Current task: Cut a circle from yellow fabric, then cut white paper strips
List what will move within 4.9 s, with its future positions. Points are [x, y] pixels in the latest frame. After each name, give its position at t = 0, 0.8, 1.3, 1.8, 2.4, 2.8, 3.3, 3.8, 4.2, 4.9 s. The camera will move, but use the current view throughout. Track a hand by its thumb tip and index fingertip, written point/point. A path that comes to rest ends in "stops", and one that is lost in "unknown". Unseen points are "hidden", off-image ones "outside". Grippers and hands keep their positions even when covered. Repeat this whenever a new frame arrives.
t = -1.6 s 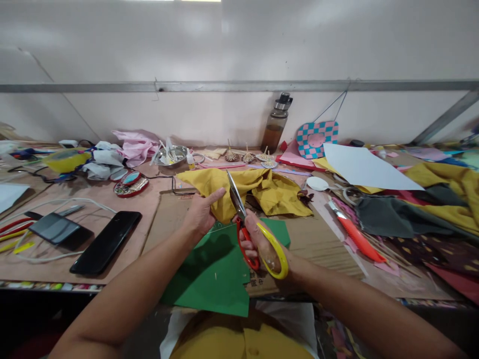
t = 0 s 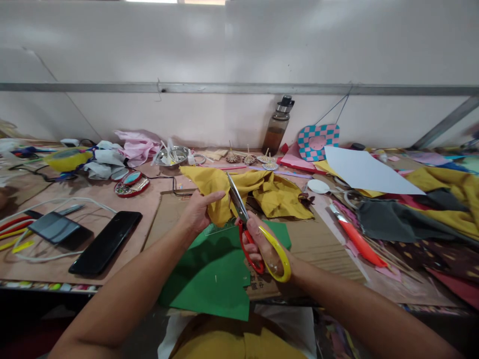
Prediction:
left hand: [227, 194]/[222, 180] [229, 199]/[222, 180] [229, 198]/[223, 179] [226, 199]/[222, 185] [218, 185]/[223, 185] [183, 169]/[216, 174] [214, 187]/[213, 181] [214, 198]/[213, 179] [217, 182]/[213, 185] [218, 187]/[212, 187]
right hand: [245, 219]/[237, 231] [245, 218]/[237, 228] [244, 219]/[237, 230] [243, 220]/[236, 230] [245, 216]/[238, 227] [252, 209]/[241, 221] [242, 215]/[238, 227] [235, 220]/[240, 233] [234, 219]/[236, 233] [239, 215]/[238, 233]

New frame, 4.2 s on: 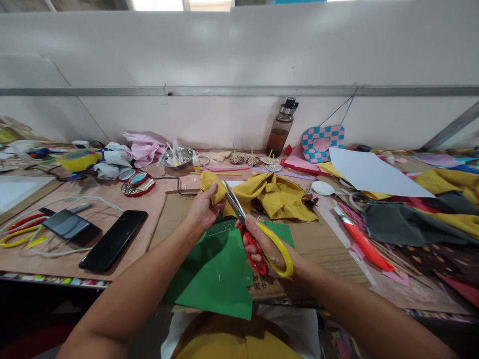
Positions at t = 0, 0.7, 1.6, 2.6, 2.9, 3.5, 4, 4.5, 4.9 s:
left hand: [221, 182]/[217, 186] [222, 187]/[217, 188] [230, 197]/[220, 184] [216, 178]/[214, 186] [215, 181]/[215, 188] [220, 183]/[215, 188] stops
right hand: [238, 218]/[240, 232] [243, 215]/[241, 232] [249, 211]/[242, 229] [238, 219]/[241, 232] [238, 218]/[241, 232] [240, 223]/[240, 233] stops

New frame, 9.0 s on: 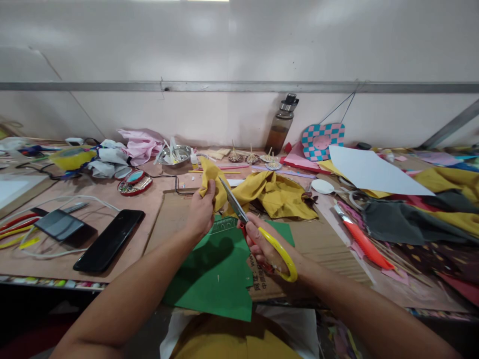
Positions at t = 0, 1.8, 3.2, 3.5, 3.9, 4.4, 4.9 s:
left hand: [218, 175]/[217, 186] [232, 195]/[224, 180] [227, 190]/[221, 184] [229, 191]/[222, 186] [226, 191]/[222, 182] [225, 190]/[223, 182] [225, 191]/[226, 185]

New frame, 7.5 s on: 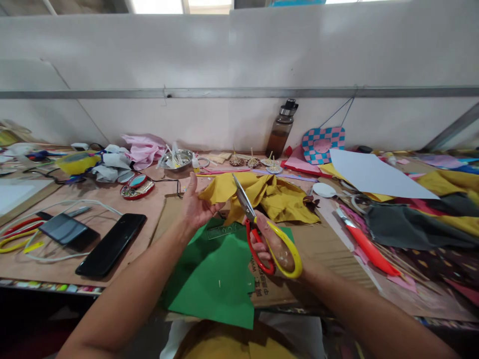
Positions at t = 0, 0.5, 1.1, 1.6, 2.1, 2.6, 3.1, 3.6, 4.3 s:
left hand: [197, 171]/[217, 180] [196, 175]/[215, 177] [207, 178]/[217, 178] [217, 189]/[213, 178] [220, 194]/[218, 179] [221, 186]/[217, 185] stops
right hand: [254, 213]/[245, 226] [255, 212]/[245, 224] [258, 209]/[248, 224] [249, 219]/[240, 230] [245, 224]/[240, 234] stops

